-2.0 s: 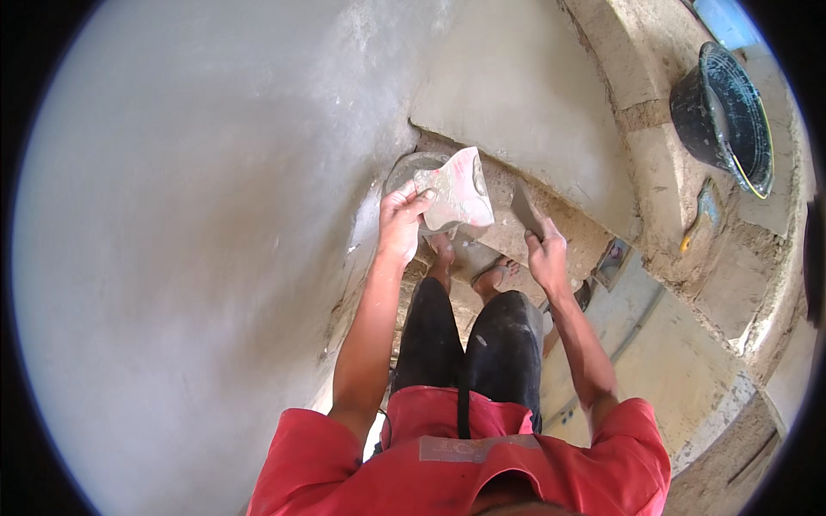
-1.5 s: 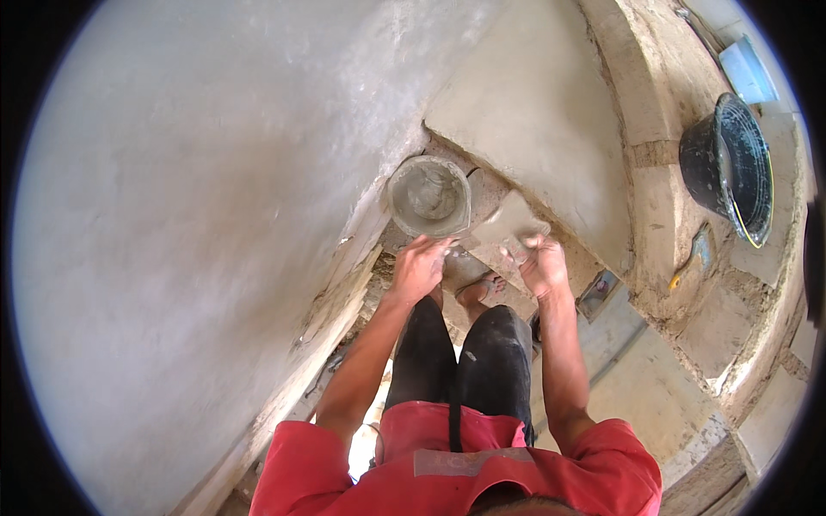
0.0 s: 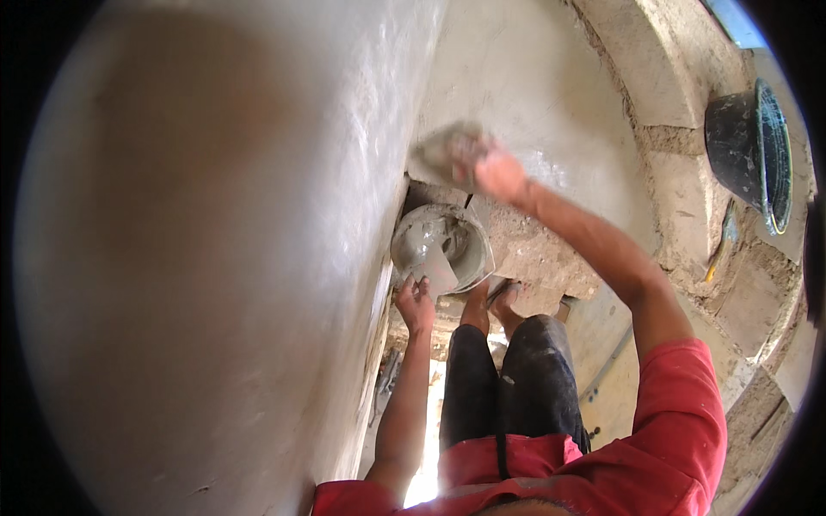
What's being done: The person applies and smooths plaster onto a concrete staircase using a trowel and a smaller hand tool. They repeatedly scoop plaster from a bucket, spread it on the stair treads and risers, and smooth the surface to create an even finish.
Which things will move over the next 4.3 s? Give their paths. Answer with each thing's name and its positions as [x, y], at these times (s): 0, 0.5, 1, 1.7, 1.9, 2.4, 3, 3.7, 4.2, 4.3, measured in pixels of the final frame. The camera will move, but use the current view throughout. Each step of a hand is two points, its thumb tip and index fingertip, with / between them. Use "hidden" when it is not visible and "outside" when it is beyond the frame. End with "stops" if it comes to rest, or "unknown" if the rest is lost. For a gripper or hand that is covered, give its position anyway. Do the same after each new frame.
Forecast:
pink plastic scraper: [432, 271] [425, 278] [428, 272] [439, 244] stops
gray plaster-coated scraper: [452, 148] [456, 197] [498, 257] [592, 301] hidden hidden hidden hidden hidden hidden
left hand: [426, 279]/[420, 266] [414, 285]/[413, 279] [419, 278]/[414, 269] [434, 286]/[412, 276] [466, 306]/[448, 295] [665, 333]/[644, 297] [743, 147]/[724, 139] [697, 153]/[690, 158] [714, 143]/[707, 153] [722, 138]/[716, 152]
right hand: [467, 168]/[448, 144] [468, 231]/[457, 200] [498, 269]/[496, 249] [577, 301]/[579, 287] [650, 303]/[637, 293] [764, 270]/[750, 246] [707, 156]/[705, 161] [714, 155]/[714, 160] [729, 162]/[720, 157] [741, 163]/[730, 155]

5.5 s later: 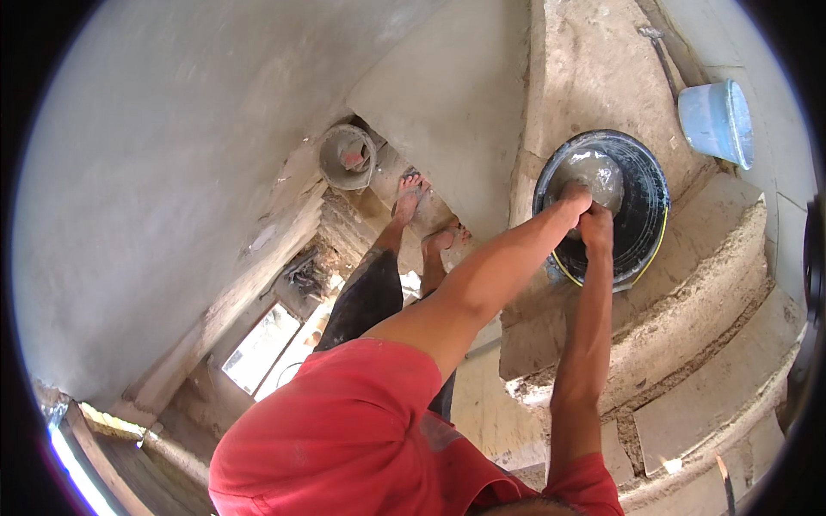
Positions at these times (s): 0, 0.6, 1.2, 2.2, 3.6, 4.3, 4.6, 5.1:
pink plastic scraper: [351, 157] [351, 157] [351, 157] [355, 152] [301, 164] [255, 167] [260, 170] [273, 153]
gray plaster-coated scraper: hidden hidden hidden [369, 162] [349, 181] [266, 197] [295, 180] [291, 186]
left hand: [589, 195]/[592, 199] [594, 212]/[590, 210] [368, 215]/[365, 214] [356, 167]/[353, 161] [295, 174]/[296, 170] [250, 188]/[261, 164] [249, 181]/[257, 159] [273, 172]/[276, 157]
right hand: [582, 206]/[581, 201] [603, 210]/[605, 203] [652, 214]/[668, 211] [361, 169]/[365, 174] [348, 202]/[355, 186] [290, 220]/[258, 201] [316, 209]/[294, 181] [308, 221]/[289, 192]

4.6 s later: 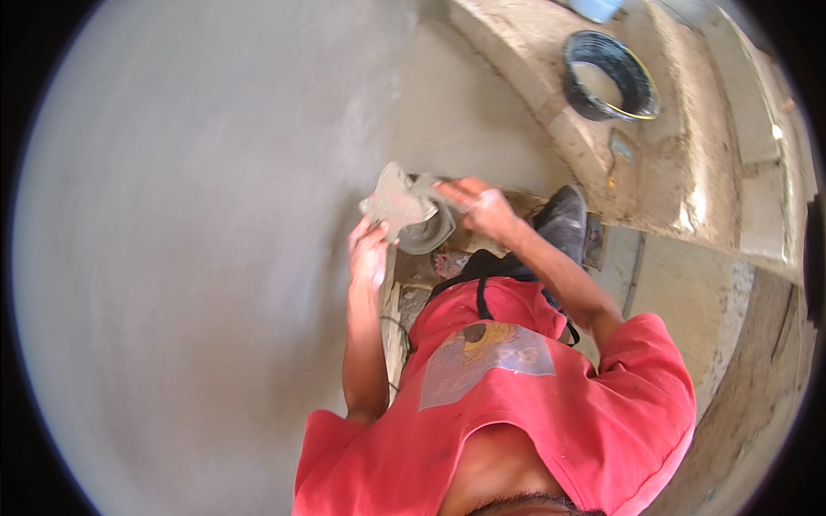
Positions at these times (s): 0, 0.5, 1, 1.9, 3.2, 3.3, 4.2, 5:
pink plastic scraper: [395, 201] [408, 168] [450, 164] [449, 110] [462, 158] [463, 163] [465, 181] [433, 161]
gray plaster-coated scraper: [435, 191] [447, 178] [511, 118] [468, 65] [491, 104] [495, 108] [531, 161] [457, 75]
left hand: [385, 223]/[380, 202] [411, 193]/[407, 178] [440, 183]/[440, 176] [448, 130]/[445, 128] [457, 179]/[455, 174] [457, 183]/[455, 177] [458, 197]/[457, 191] [433, 184]/[428, 178]
right hand: [466, 211]/[440, 184] [476, 207]/[453, 177] [522, 140]/[520, 120] [480, 77]/[478, 68] [501, 112]/[497, 103] [506, 119]/[502, 109] [542, 172]/[540, 159] [468, 73]/[456, 64]

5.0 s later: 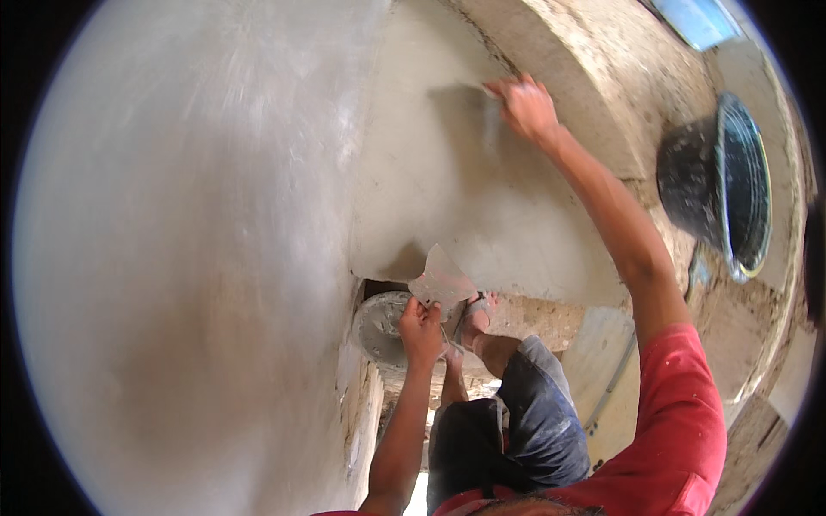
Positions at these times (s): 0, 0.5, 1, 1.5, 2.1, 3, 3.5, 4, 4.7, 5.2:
pink plastic scraper: [441, 280] [460, 222] [462, 190] [451, 227] [452, 233] [451, 225] [417, 244] [428, 264] [425, 269] [427, 294]
gray plaster-coated scraper: [492, 106] [446, 73] [562, 197] [597, 271] [447, 113] [577, 295] [429, 150] [553, 292] [452, 230] [482, 252]
left hand: [437, 304]/[431, 291] [460, 242]/[454, 239] [463, 227]/[462, 198] [457, 258]/[463, 232] [463, 255]/[465, 234] [458, 250]/[463, 229] [418, 267]/[422, 248] [437, 286]/[437, 271] [431, 294]/[431, 280] [424, 312]/[425, 301]
right hand: [510, 106]/[491, 85] [475, 76]/[461, 73] [579, 216]/[568, 197] [610, 278]/[599, 257] [474, 128]/[459, 120] [593, 304]/[587, 287] [454, 166]/[437, 153] [569, 307]/[557, 291] [476, 239]/[454, 223] [514, 266]/[496, 254]

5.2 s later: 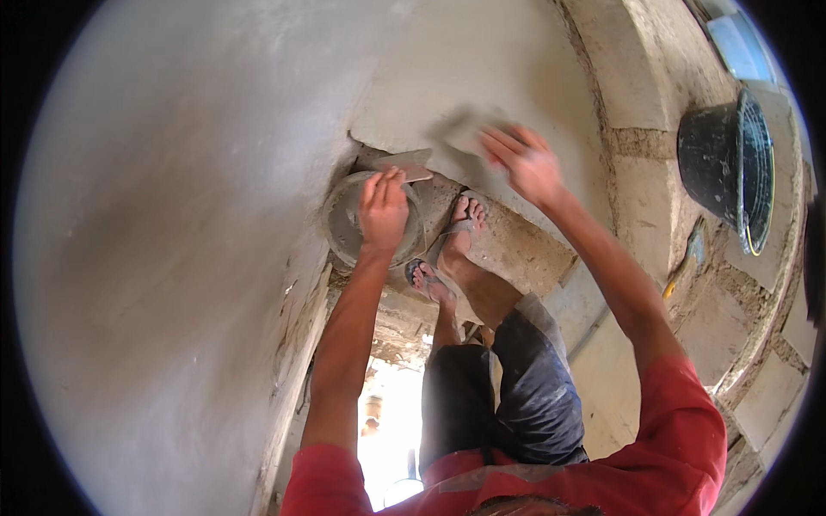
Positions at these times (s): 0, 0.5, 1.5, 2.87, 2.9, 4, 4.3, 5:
pink plastic scraper: [404, 166] [412, 159] [360, 220] [348, 283] [346, 284] [479, 102] [510, 55] [505, 81]
gray plaster-coated scraper: [475, 134] [524, 197] [561, 255] [362, 218] [363, 219] outside outside outside
left hand: [395, 187]/[399, 173] [397, 180]/[403, 167] [355, 242]/[350, 239] [335, 298]/[331, 289] [334, 299]/[330, 291] [474, 114]/[467, 112] [508, 66]/[500, 63] [500, 95]/[496, 94]
right hand: [505, 159]/[490, 139] [528, 224]/[520, 200] [562, 270]/[564, 262] [367, 218]/[367, 219] [369, 219]/[369, 220] outside outside outside

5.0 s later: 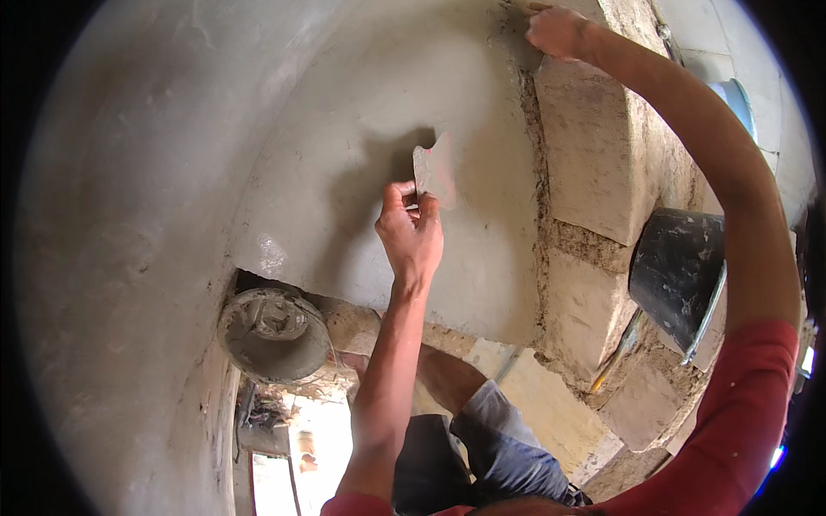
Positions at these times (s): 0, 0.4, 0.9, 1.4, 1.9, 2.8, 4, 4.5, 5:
pink plastic scraper: [435, 173] [430, 171] [432, 177] [439, 179] [414, 225] [490, 181] [495, 182] [435, 194] [396, 232]
gray plaster-coated scraper: [524, 23] [518, 49] [509, 69] [526, 75] [561, 171] [544, 184] [542, 175] [540, 107] [541, 89]
left hand: [426, 195]/[421, 190] [422, 194]/[416, 188] [423, 198]/[417, 194] [431, 197]/[423, 190] [400, 242]/[393, 230] [467, 177]/[468, 167] [477, 190]/[480, 160] [416, 205]/[415, 184] [373, 251]/[374, 238]
right hand: [542, 45]/[541, 42] [545, 51]/[535, 47] [535, 72]/[528, 74] [550, 91]/[550, 90] [572, 201]/[560, 191] [538, 207]/[557, 190] [555, 209]/[561, 189] [551, 100]/[556, 99] [546, 91]/[553, 87]

